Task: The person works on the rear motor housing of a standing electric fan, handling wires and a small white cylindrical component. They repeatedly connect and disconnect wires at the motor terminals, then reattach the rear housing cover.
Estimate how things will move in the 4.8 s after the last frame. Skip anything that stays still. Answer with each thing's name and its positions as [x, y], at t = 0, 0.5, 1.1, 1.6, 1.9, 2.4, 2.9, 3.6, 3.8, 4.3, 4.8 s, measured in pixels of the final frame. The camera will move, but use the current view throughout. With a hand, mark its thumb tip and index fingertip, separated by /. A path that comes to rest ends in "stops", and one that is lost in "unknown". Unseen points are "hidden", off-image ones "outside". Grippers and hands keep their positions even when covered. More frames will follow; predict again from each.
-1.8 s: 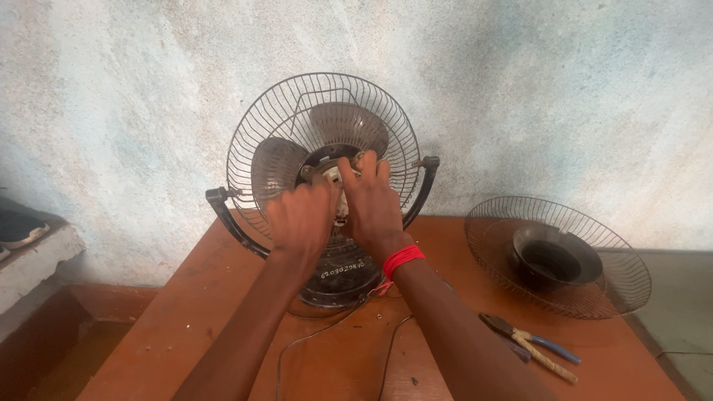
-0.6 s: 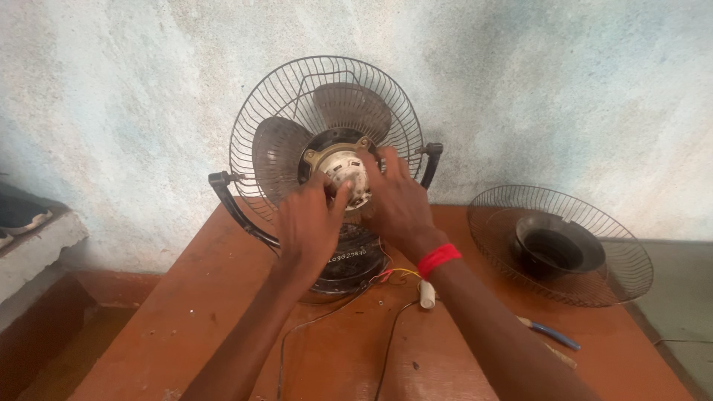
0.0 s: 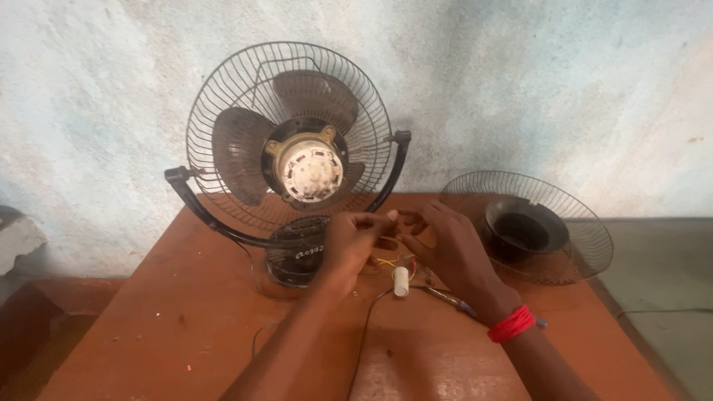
left hand: [393, 215]/[394, 233] [423, 256]/[423, 268] [419, 293]/[409, 259] [416, 291]/[406, 259] [416, 290]/[407, 260] [417, 295]/[407, 261] [418, 303]/[417, 265] [393, 268]/[395, 233] [363, 236]/[366, 198] [308, 192]/[280, 134] [322, 213]/[296, 146]
right hand: [402, 241]/[399, 211] [425, 271]/[425, 259] [429, 284]/[434, 273] [426, 286]/[433, 276] [428, 284]/[432, 275] [427, 287]/[429, 274] [424, 291]/[428, 272] [411, 271]/[414, 258] [400, 243]/[404, 220] [326, 222]/[337, 137] [333, 197]/[313, 141]

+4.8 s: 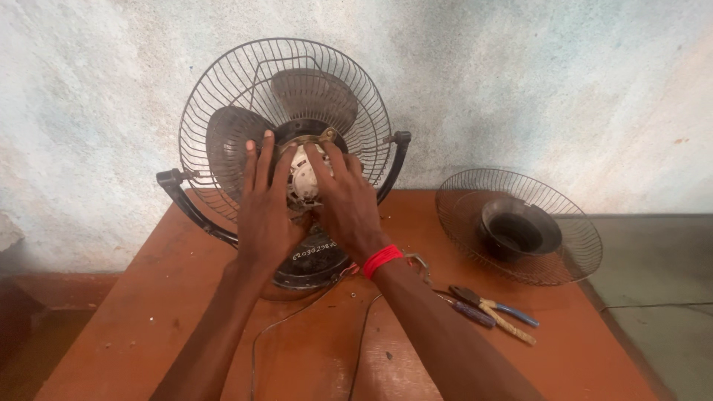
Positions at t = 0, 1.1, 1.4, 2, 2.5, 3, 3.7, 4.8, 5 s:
left hand: [318, 215]/[292, 146] [290, 214]/[282, 145] [286, 214]/[279, 143] [271, 187]/[263, 140] [279, 155]/[182, 82] [276, 151]/[191, 84] stops
right hand: [329, 198]/[310, 142] [327, 210]/[345, 161] [351, 186]/[358, 164] [352, 172]/[356, 156] [312, 197]/[339, 148] [316, 199]/[335, 149] [302, 156]/[312, 139] [276, 147]/[287, 147] [276, 144]/[287, 149]

